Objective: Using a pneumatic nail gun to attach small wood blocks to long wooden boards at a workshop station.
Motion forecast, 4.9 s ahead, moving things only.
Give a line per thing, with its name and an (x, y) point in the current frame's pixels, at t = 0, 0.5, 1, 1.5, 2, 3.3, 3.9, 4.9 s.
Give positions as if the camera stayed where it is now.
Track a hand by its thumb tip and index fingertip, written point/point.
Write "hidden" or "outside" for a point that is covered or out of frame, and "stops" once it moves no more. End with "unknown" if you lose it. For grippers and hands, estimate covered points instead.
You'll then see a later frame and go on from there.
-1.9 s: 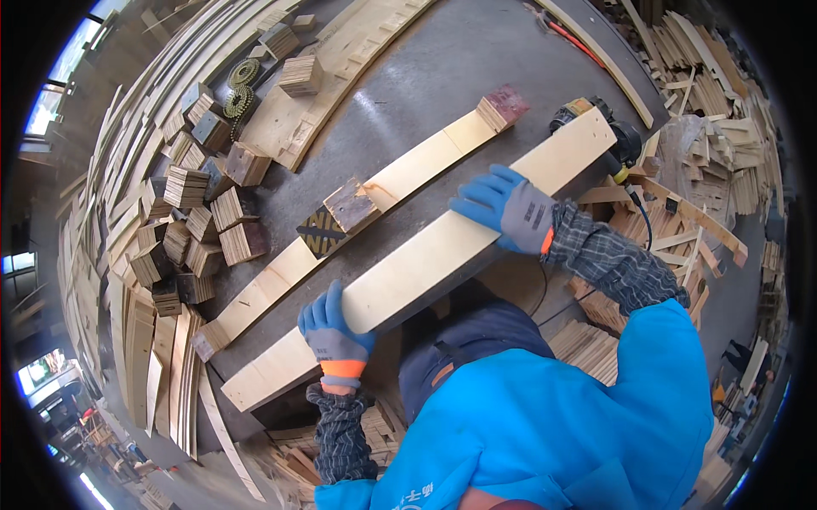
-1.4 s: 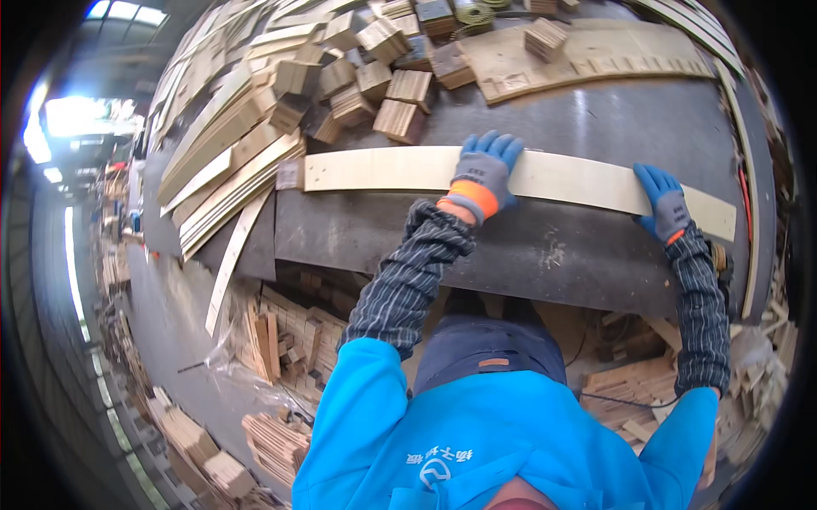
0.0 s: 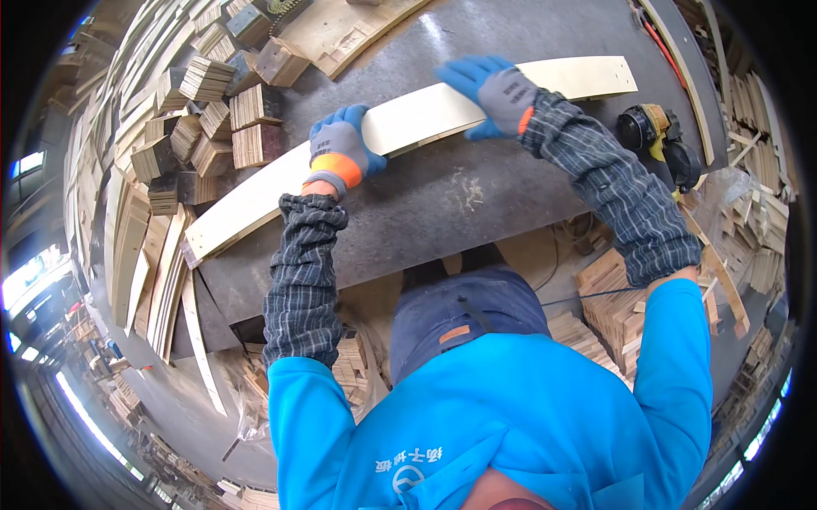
long pale wooden board: (411, 120) (395, 129) (396, 130) (411, 123) (399, 126) (397, 130) (402, 125) (349, 313)
yellow and black nail gun: (657, 140) (657, 140) (657, 140) (650, 128) (654, 136) (427, 121) (639, 110) hidden
left hand: (380, 152)/(369, 112) (387, 145)/(375, 109) (384, 152)/(371, 111) (378, 156)/(364, 115) (377, 154)/(365, 113) (395, 152)/(380, 114) (392, 150)/(380, 115) (404, 307)/(385, 274)
right hand: (478, 123)/(444, 68) (414, 141)/(379, 91) (409, 141)/(380, 97) (647, 125)/(668, 109) (664, 170)/(668, 158) (475, 197)/(475, 187) (641, 214)/(643, 224) (610, 43)/(602, 36)

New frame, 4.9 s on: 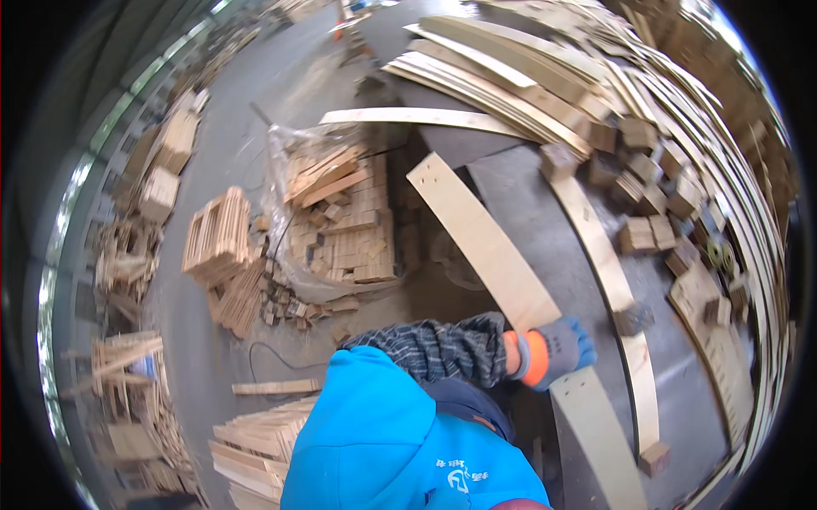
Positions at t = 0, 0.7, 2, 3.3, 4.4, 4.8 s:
long pale wooden board: (543, 325) (336, 330) hidden hidden hidden hidden
pair of thin plywood planks: hidden hidden (520, 94) (494, 78) (485, 108) (524, 185)
left hand: (553, 374)/(585, 360) (314, 327)/(316, 318) (508, 225)/(504, 202) (522, 138)/(517, 133) (477, 156)/(497, 151) (498, 214)/(510, 214)
right hand: (682, 472)/(682, 468) (502, 288)/(507, 284) (599, 320)/(619, 310) (573, 147)/(580, 149) (568, 232)/(552, 246) (590, 289)/(576, 298)

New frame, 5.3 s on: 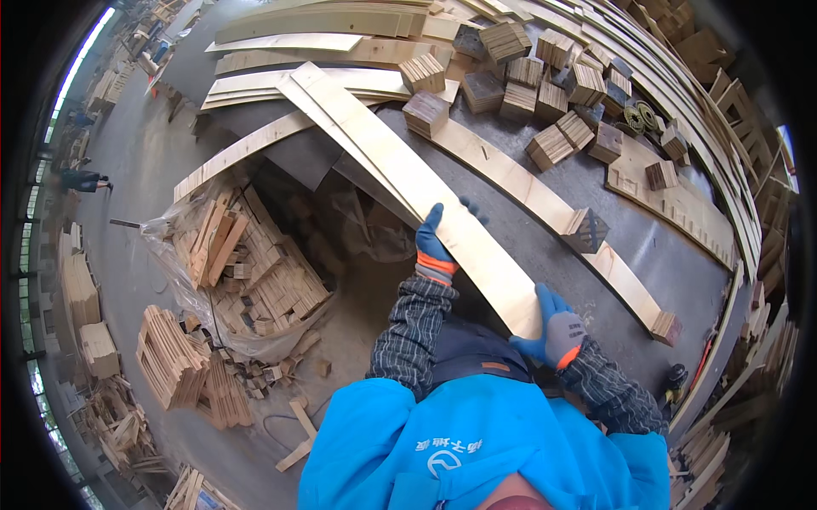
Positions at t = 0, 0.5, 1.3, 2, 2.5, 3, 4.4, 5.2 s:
pair of thin plywood planks: (428, 198) (414, 193) (452, 204) (484, 237) (521, 268) (564, 285) (585, 308) (593, 313)
reddish-faced plywood block: (549, 148) (549, 148) (549, 148) (615, 176) (598, 341) (587, 324) stops
left hand: (432, 206)/(462, 199) (437, 221)/(449, 194) (471, 263)/(489, 226) (481, 285)/(513, 253) (510, 293)/(538, 269) (533, 296)/(566, 273) (561, 320)/(589, 294) (567, 328)/(594, 300)
right hand: (520, 339)/(549, 282) (527, 356)/(553, 309) (540, 207)/(567, 173) (602, 212)/(646, 186) (584, 357)/(618, 349) (577, 334)/(602, 316) (561, 322)/(595, 331) (558, 325)/(596, 332)

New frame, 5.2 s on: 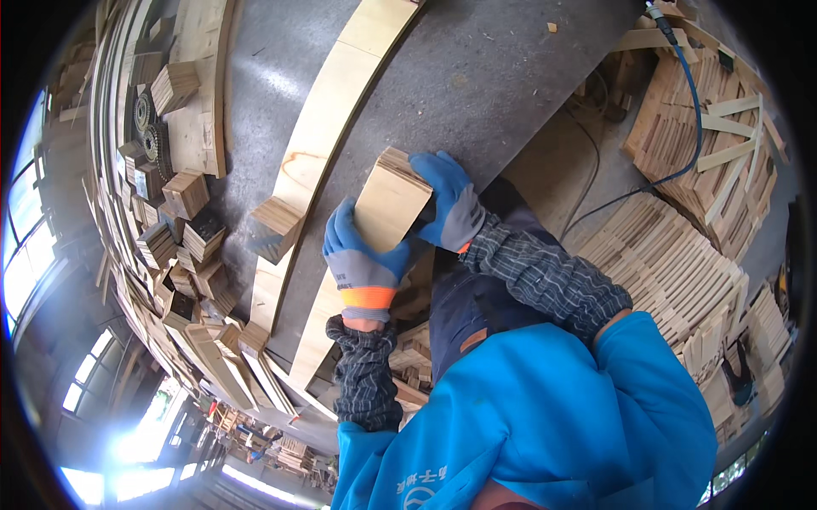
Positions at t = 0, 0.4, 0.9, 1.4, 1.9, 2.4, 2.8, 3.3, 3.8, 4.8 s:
pair of thin plywood planks: (345, 274) (344, 278) (343, 277) (343, 275) (341, 279) (335, 293) (337, 294) (336, 297) (339, 282) (346, 285)
reddish-faced plywood block: (406, 175) (404, 173) (403, 172) (404, 172) (404, 172) (404, 177) (407, 170) (412, 160) (409, 169) (395, 155)
left hand: (406, 230)/(354, 198) (419, 210)/(365, 175) (420, 210)/(366, 176) (417, 210)/(367, 176) (420, 206)/(371, 173) (418, 195)/(373, 168) (426, 196)/(371, 163) (386, 245)/(340, 218) (423, 208)/(366, 175) (428, 208)/(378, 168)

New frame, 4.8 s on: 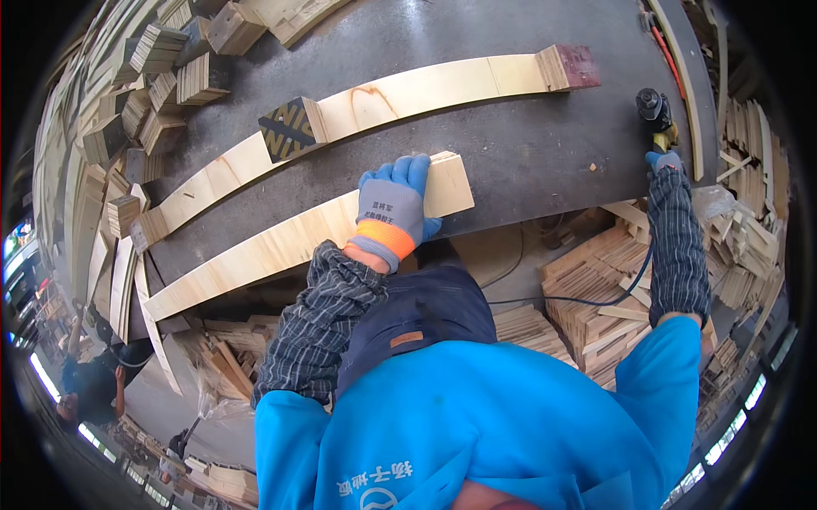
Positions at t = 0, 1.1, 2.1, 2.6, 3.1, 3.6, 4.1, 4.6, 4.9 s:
yellow and black nail gun: (656, 117) (520, 267) (619, 142) hidden hidden hidden hidden hidden hidden
pair of thin plywood planks: (313, 233) (298, 240) (273, 241) (279, 235) (270, 227) (261, 280) (256, 234) (198, 286) (197, 278)
striped plywood block: (124, 214) (124, 214) (124, 214) (124, 214) (126, 207) (151, 245) (120, 216) stops
dark-faced plywood block: hidden hidden hidden hidden hidden (147, 291) (191, 291) (190, 289) (188, 283)
left hand: (433, 216)/(428, 159) (440, 209)/(434, 163) (223, 271)/(219, 284) (264, 238)/(280, 232) (259, 238)/(274, 232) (262, 289)/(276, 278) (262, 244)/(279, 239) (212, 279)/(188, 283) (207, 267)/(184, 278)
right hand: (652, 155)/(666, 156) (535, 333)/(536, 336) (629, 170)/(636, 151) (538, 163)/(545, 113) (133, 226)/(116, 185) (150, 279)/(136, 248) (181, 271)/(175, 240) (197, 294)/(163, 264) (196, 285)/(164, 255)

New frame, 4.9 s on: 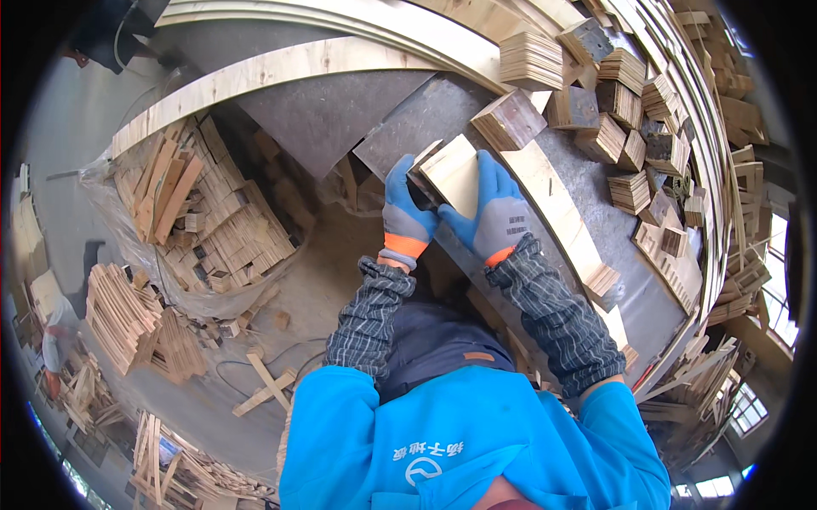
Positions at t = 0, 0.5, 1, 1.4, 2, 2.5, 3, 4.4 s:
yellow and black nail gun: hidden hidden hidden hidden hidden (602, 398) (602, 398) (660, 327)
pair of thin plywood planks: (498, 242) (480, 226) (481, 222) (480, 224) (487, 229) (528, 278) (505, 303) (521, 267)
left hand: (445, 198)/(411, 158) (445, 196)/(416, 163) (445, 198)/(421, 164) (443, 198)/(426, 166) (487, 264)/(484, 236) (486, 252)/(496, 237) (429, 201)/(439, 192) (487, 222)/(484, 207)
right hand: (451, 214)/(485, 156) (444, 215)/(478, 161) (443, 214)/(477, 163) (445, 214)/(476, 167) (446, 219)/(477, 167) (424, 224)/(451, 185) (596, 347)/(624, 345) (645, 375)/(645, 372)

